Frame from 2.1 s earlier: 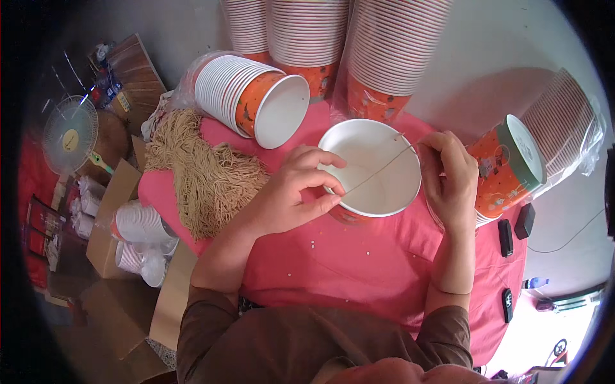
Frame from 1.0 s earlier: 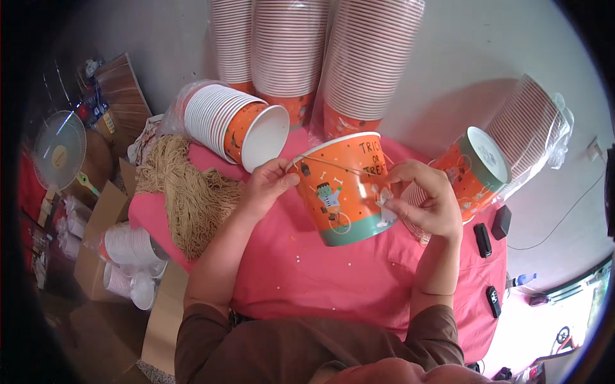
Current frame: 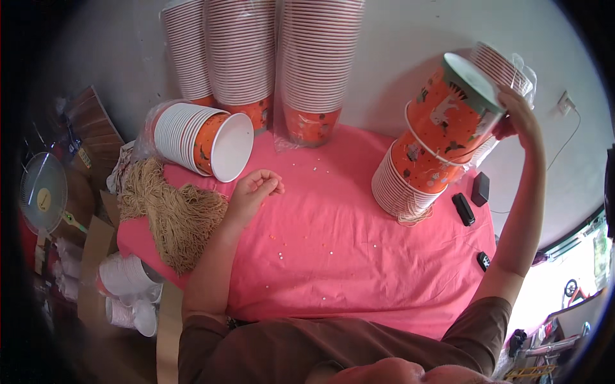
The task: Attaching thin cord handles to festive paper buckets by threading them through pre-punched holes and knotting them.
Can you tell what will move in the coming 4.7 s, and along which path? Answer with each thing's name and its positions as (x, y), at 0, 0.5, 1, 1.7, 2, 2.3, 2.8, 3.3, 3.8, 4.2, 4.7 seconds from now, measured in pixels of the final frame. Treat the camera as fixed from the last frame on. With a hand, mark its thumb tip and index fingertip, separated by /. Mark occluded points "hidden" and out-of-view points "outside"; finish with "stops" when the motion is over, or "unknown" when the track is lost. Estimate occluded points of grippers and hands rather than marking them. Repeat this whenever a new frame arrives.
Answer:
orange Halloween paper bucket: (455, 108) (439, 140) (436, 145) (431, 147) stops
orange Halloween paper bucket: (225, 146) (225, 146) (225, 146) (227, 145) (230, 145) (272, 146) (304, 170) (319, 174) stops
thin tan cord: (416, 176) (444, 181) (442, 182) hidden hidden hidden hidden hidden hidden hidden hidden
left hand: (275, 180)/(280, 179) (276, 182)/(281, 182) (277, 184)/(281, 185) (218, 159)/(209, 151) (223, 161)/(216, 162) (236, 161)/(229, 163) (263, 174)/(265, 169) (255, 178)/(255, 169) (220, 188)/(218, 187) (206, 203)/(208, 203) (211, 200)/(210, 198)
right hand: (503, 93)/(496, 86) (483, 127)/(474, 113) (481, 133)/(473, 120) (385, 154)/(389, 138) (304, 190)/(305, 178) (291, 194)/(284, 172) (326, 194)/(317, 187) (315, 211)/(319, 204) (311, 210)/(312, 202) stops

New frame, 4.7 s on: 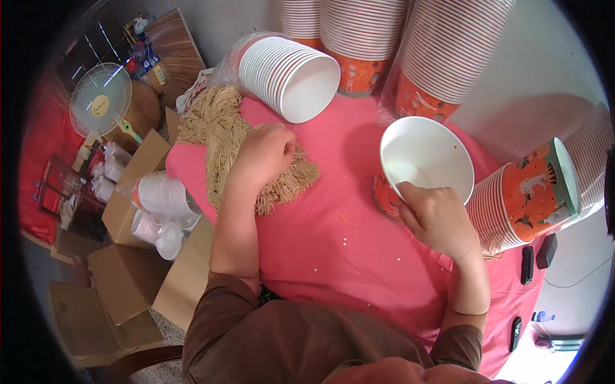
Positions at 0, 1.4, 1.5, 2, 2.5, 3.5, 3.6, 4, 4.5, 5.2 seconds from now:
thin tan cord: hidden (380, 190) (380, 190) (383, 190) (397, 187) (456, 199) (455, 210) (432, 210) (416, 210) (414, 247)
left hand: (287, 152)/(286, 150) (381, 194)/(380, 188) (381, 194)/(379, 189) (384, 192)/(381, 186) (385, 194)/(384, 189) (370, 184)/(376, 172) (371, 185)/(379, 177) (368, 180)/(386, 180) (381, 160)/(384, 164) (377, 140)/(382, 141)
right hand: (402, 205)/(408, 199) (419, 191)/(415, 184) (417, 191)/(415, 186) (414, 190)/(414, 184) (406, 191)/(402, 187) (594, 224)/(593, 203) unknown

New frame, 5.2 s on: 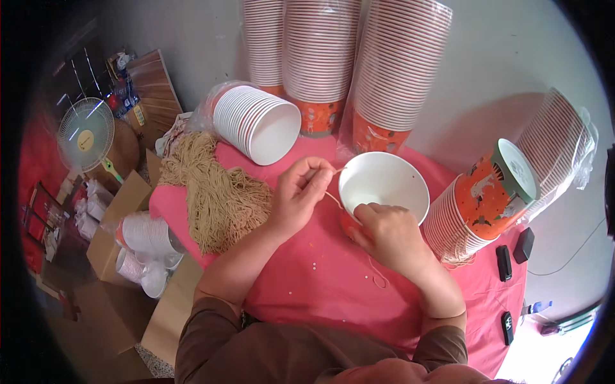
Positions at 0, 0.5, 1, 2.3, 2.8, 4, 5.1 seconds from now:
thin tan cord: (371, 259) (374, 250) (367, 217) (369, 194) (363, 225) stops
left hand: (327, 172)/(332, 172) (333, 175)/(337, 176) (338, 180)/(341, 179) (351, 199)/(356, 196) (354, 207)/(359, 208) (357, 216)/(359, 212) (357, 216)/(360, 208)
right hand: (353, 233)/(366, 223) (361, 222)/(365, 221) (379, 221)/(370, 205) (384, 196)/(389, 189) (366, 206)/(371, 201) (363, 208)/(368, 204) (363, 210)/(369, 215)

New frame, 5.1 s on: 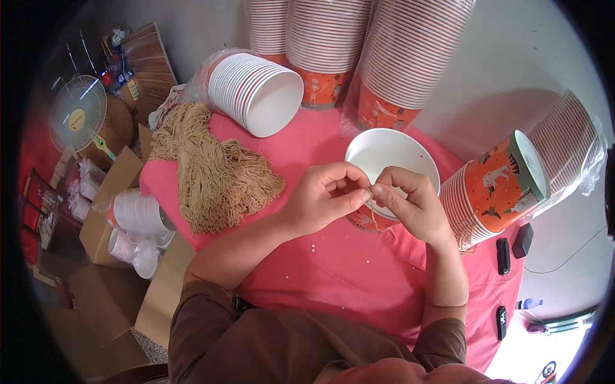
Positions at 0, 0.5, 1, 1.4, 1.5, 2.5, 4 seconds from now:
thin tan cord: (373, 213) (364, 189) (367, 192) (371, 187) (371, 187) (373, 183) (407, 170)
left hand: (365, 198)/(369, 190) (356, 186)/(360, 183) (353, 177)/(361, 185) (360, 185)/(368, 186) (362, 187)/(368, 186) (360, 183)/(359, 182) (352, 189)/(354, 183)
right hand: (372, 192)/(377, 198) (367, 197)/(372, 187) (369, 197)/(373, 186) (373, 192)/(378, 185) (374, 191)/(378, 185) (381, 190)/(390, 190) (426, 172)/(432, 167)

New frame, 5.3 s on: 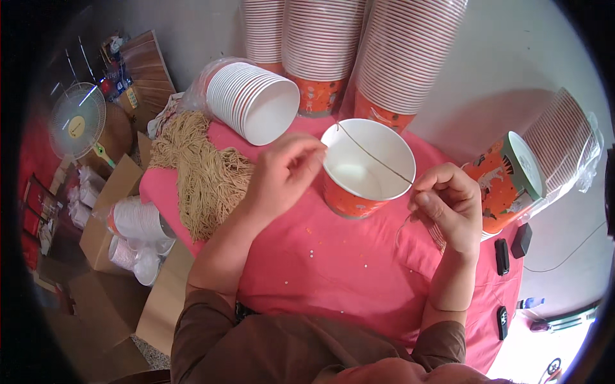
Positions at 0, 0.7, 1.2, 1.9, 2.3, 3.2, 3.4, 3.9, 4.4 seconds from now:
orange Halloween paper bucket: (366, 167) (357, 166) (357, 166) (357, 166) (356, 167) (401, 156) (404, 157) stops
thin tan cord: (392, 170) (382, 166) (389, 160) (363, 171) (361, 171) (415, 153) (413, 154) (419, 160) (415, 161)
left hand: (321, 156)/(321, 148) (357, 211)/(367, 185) (337, 175)/(347, 178) (359, 210)/(358, 206) (345, 194)/(347, 188) (346, 204)/(357, 195) stops
right hand: (418, 195)/(417, 183) (409, 189)/(406, 177) (441, 157)/(439, 139) (363, 224)/(357, 190) (376, 196)/(373, 190) (378, 207)/(382, 204) (377, 209)/(380, 203) stops

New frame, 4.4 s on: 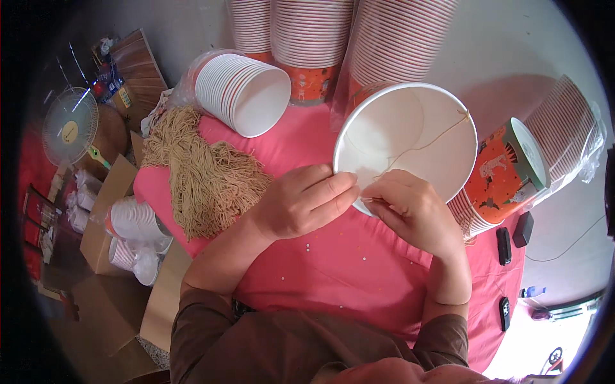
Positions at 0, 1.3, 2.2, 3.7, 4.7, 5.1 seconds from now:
orange Halloween paper bucket: (404, 147) (379, 165) stops
thin tan cord: (413, 149) (389, 152) (388, 160) (367, 179) (378, 172) (379, 153)
left hand: (341, 200)/(352, 189) (335, 173)/(331, 162) (297, 142)/(305, 147) (352, 187)/(355, 190) (351, 188)/(358, 189) (352, 192)/(359, 188)
right hand: (373, 204)/(372, 196) (372, 199)/(367, 190) (382, 194)/(379, 177) (378, 173)/(373, 158) (393, 184)/(399, 181) (369, 191)/(372, 185)

